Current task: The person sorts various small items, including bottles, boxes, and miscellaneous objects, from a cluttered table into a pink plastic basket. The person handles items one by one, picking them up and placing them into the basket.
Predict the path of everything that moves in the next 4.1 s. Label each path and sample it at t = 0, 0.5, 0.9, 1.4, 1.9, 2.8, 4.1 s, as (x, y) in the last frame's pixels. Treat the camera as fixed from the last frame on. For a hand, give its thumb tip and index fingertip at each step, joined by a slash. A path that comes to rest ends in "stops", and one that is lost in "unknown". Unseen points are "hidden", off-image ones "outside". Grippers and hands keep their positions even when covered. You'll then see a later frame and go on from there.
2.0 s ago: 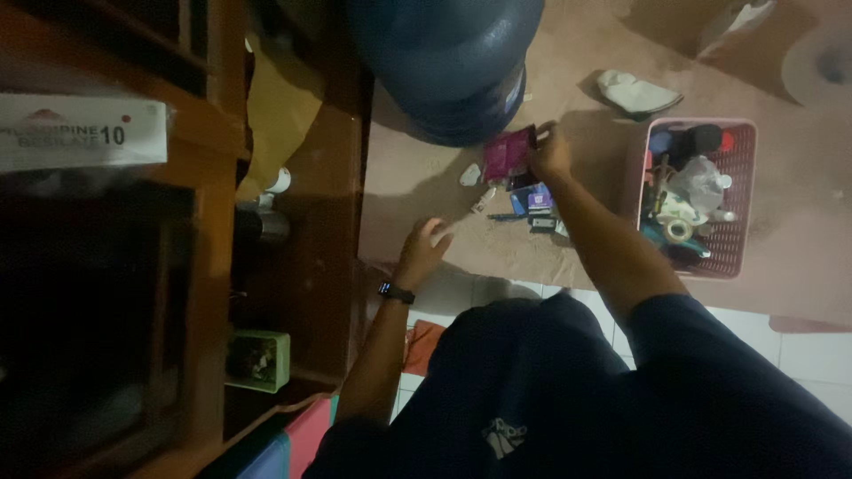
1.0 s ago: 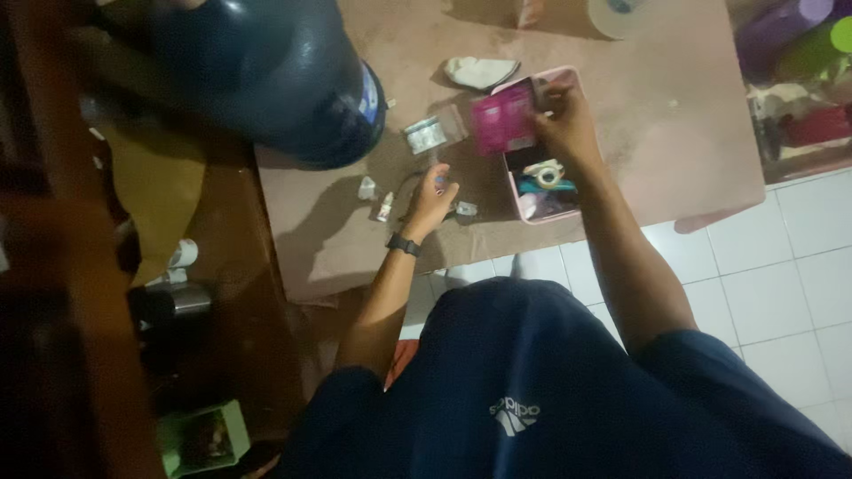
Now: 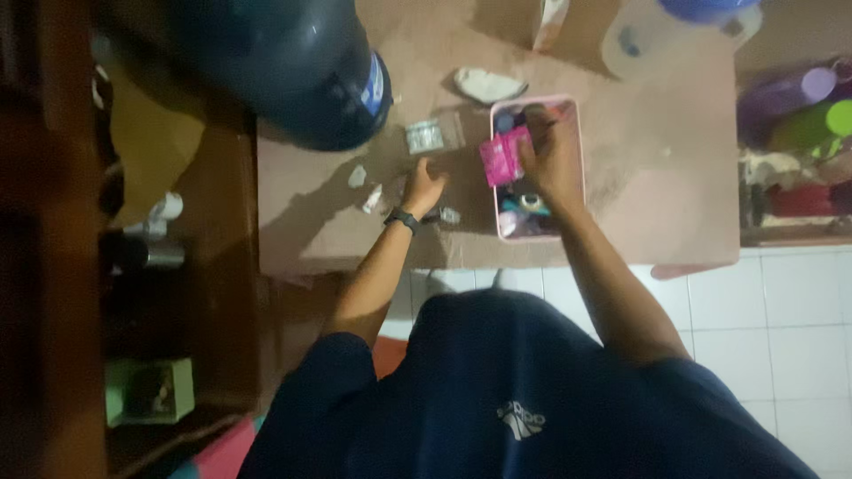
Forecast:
flat black box: (534, 133) (540, 160) stops
clear bag with silver blister pack: (431, 134) (431, 134) (466, 124) (525, 108) (632, 151) (562, 189) (562, 189)
bunch of blue and purple packets: (423, 194) (423, 194) (423, 194) (423, 194) hidden hidden (402, 198)
left hand: (445, 175)/(431, 160) (453, 152)/(455, 119) (438, 140)/(433, 136) (518, 110)/(514, 101) (633, 153)/(638, 146) (482, 195)/(486, 182) (364, 211)/(358, 202)
right hand: (523, 137)/(530, 111) (485, 156)/(488, 126) (503, 143)/(504, 128) (534, 125)/(535, 119) (633, 153)/(629, 155) (577, 179)/(601, 149) (406, 219)/(426, 193)

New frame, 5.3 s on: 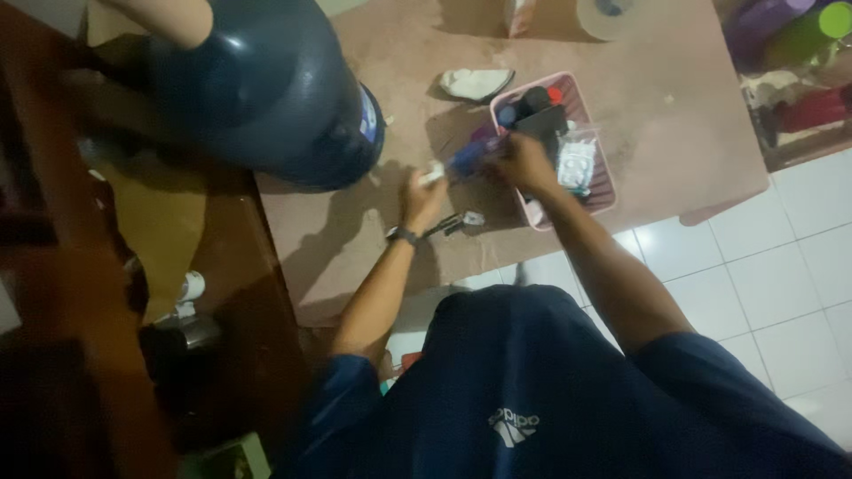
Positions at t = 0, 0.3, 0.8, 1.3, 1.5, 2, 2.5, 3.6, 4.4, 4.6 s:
bunch of blue and purple packets: (473, 154) (578, 181) (577, 185) (562, 193) stops
small white dropper bottle: (431, 176) (559, 184) hidden hidden hidden hidden hidden hidden hidden hidden
small white plastic piece: (435, 168) (554, 174) hidden hidden hidden hidden hidden hidden hidden hidden
thin dark pen-like tool: (439, 226) (439, 226) (439, 226) (439, 226) (439, 226) (427, 223) (414, 219) (535, 154) hidden hidden
small black rectangular item: (453, 228) (453, 228) (453, 228) (453, 228) (453, 228) (453, 228) (416, 226) (534, 159) hidden hidden
small pale grey clip: (474, 218) (474, 218) (474, 218) (474, 218) (474, 218) (474, 218) (463, 212) (582, 122) hidden hidden
left hand: (444, 179)/(435, 174) (558, 195)/(547, 176) (560, 197)/(561, 182) (513, 210)/(507, 194) (516, 234)/(513, 223) (434, 231)/(422, 209) (421, 228)/(407, 219) (544, 160)/(533, 151) (446, 213)/(431, 204) (453, 223)/(439, 213)
right hand: (490, 160)/(496, 148) (580, 167)/(587, 156) (578, 170)/(593, 162) (556, 173)/(566, 162) (584, 179)/(590, 176) (501, 221)/(498, 204) (467, 222)/(467, 202) (581, 131)/(593, 111) (542, 179)/(546, 161) (530, 193)/(527, 171)

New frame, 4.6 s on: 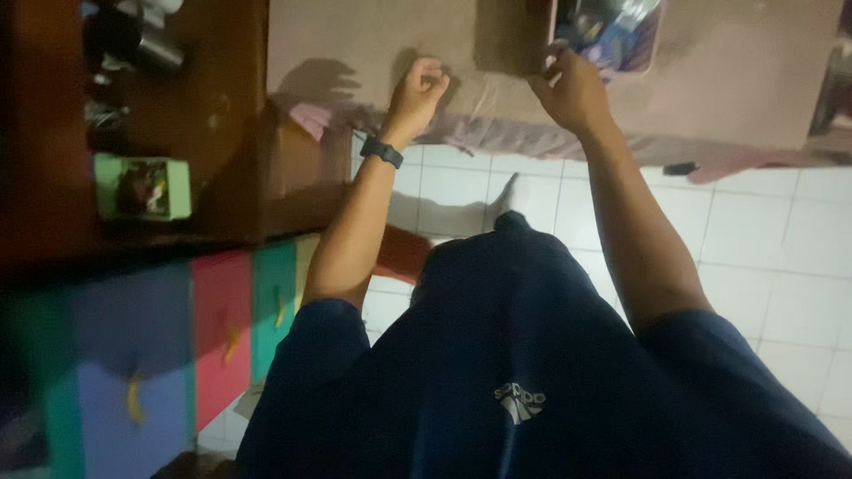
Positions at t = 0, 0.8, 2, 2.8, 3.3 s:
bunch of blue and purple packets: (615, 48) (615, 48) (600, 98) (570, 119) (479, 92)
left hand: (445, 81)/(437, 65) (426, 80)/(425, 75) (532, 100)/(529, 95) (567, 108)/(566, 107) (471, 100)/(476, 98)
right hand: (536, 83)/(547, 58) (534, 103)/(551, 69) (586, 79)/(603, 61) (579, 86)/(589, 78) (564, 41)/(567, 26)

